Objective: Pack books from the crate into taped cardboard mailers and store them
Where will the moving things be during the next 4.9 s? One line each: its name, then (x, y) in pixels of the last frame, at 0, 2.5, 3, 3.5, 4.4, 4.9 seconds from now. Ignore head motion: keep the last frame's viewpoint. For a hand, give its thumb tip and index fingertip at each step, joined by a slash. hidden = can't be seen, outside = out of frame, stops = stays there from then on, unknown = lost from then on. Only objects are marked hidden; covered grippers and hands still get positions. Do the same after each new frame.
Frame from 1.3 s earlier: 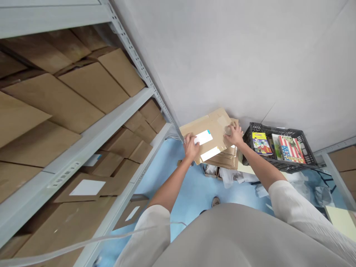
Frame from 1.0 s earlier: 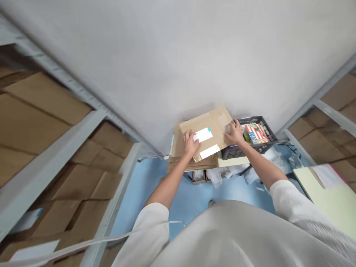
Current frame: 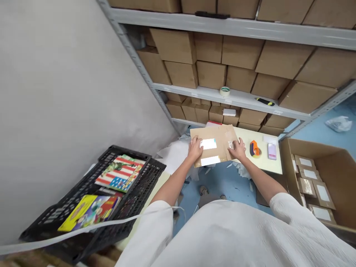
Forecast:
small cardboard box with white labels: (214, 145) (235, 133) (238, 133) (239, 133) (235, 133) (233, 139)
right hand: (229, 148)/(232, 143) (252, 129)/(248, 129) (249, 133)/(251, 128) (256, 127)/(251, 129) (249, 132)/(248, 130) unknown

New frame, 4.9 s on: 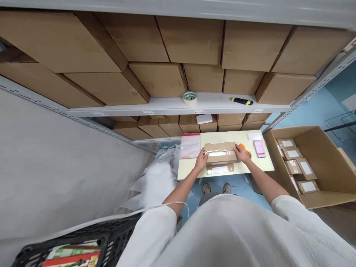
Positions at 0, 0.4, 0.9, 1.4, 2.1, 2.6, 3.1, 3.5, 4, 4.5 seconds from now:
orange and blue tape dispenser: (245, 151) (243, 150) (243, 151) (246, 141) (229, 146) (232, 146) (235, 147) (235, 147) (232, 147) (226, 145)
left hand: (209, 152)/(206, 146) (221, 161)/(223, 153) (220, 160)/(223, 153) (219, 158)/(222, 151) (218, 159)/(223, 150) (218, 158)/(222, 151) (222, 143)/(221, 143) (229, 144)/(223, 142) (219, 146)/(215, 140) (201, 146)/(194, 141)

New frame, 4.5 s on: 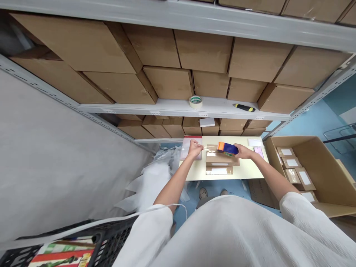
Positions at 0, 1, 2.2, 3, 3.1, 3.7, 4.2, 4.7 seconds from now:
orange and blue tape dispenser: (228, 148) (209, 148) (226, 147) (259, 149) (262, 149) (252, 150) (249, 151) (253, 151)
left hand: (203, 148)/(196, 143) (206, 153)/(203, 152) (210, 157)/(211, 146) stops
right hand: (234, 156)/(232, 151) (227, 154)/(224, 148) (236, 154)/(234, 149) (260, 158)/(258, 153) (261, 158)/(258, 152) (250, 157)/(246, 152) (245, 161)/(245, 156) (248, 159)/(249, 158)

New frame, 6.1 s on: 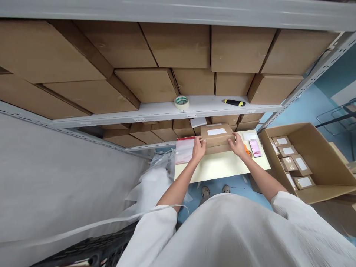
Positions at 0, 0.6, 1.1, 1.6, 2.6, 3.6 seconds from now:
small cardboard box with white labels: (217, 139) (217, 149) (218, 148) (218, 146) (215, 147) (215, 148)
left hand: (204, 141)/(202, 138) (206, 152)/(200, 144) unknown
right hand: (230, 140)/(232, 133) (231, 148)/(232, 145) unknown

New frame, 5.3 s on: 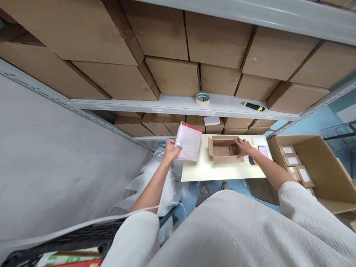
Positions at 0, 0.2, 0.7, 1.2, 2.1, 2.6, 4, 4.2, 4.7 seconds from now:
small cardboard box with white labels: (225, 149) (226, 149) (229, 154) (229, 156) (227, 150) stops
red book in white foam wrap: hidden (190, 134) (232, 140) (230, 143) (230, 147) (229, 149) stops
right hand: (236, 160)/(233, 139) (236, 159)/(232, 139) (238, 158)/(240, 138) (238, 157)/(241, 140) (238, 158)/(238, 141) (238, 158)/(237, 140) (243, 144)/(240, 144) (240, 148)/(238, 143) (239, 145)/(238, 137)

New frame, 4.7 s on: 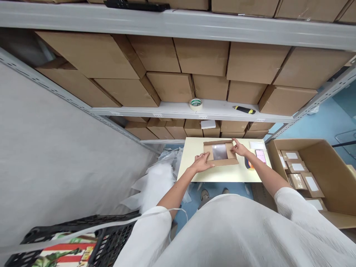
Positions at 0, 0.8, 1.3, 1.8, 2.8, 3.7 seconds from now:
orange and blue tape dispenser: (249, 162) (249, 162) (249, 162) (250, 156) (218, 145) (221, 146)
left hand: (213, 165)/(211, 153) (213, 159)/(213, 150) (212, 157)/(212, 149) (212, 157)/(211, 149) (213, 157)/(213, 149) (212, 145)/(211, 143)
right hand: (231, 147)/(231, 139) (232, 151)/(230, 148) (239, 154)/(239, 150) (246, 164)/(248, 164) (228, 146)/(225, 146) (230, 147)/(225, 146)

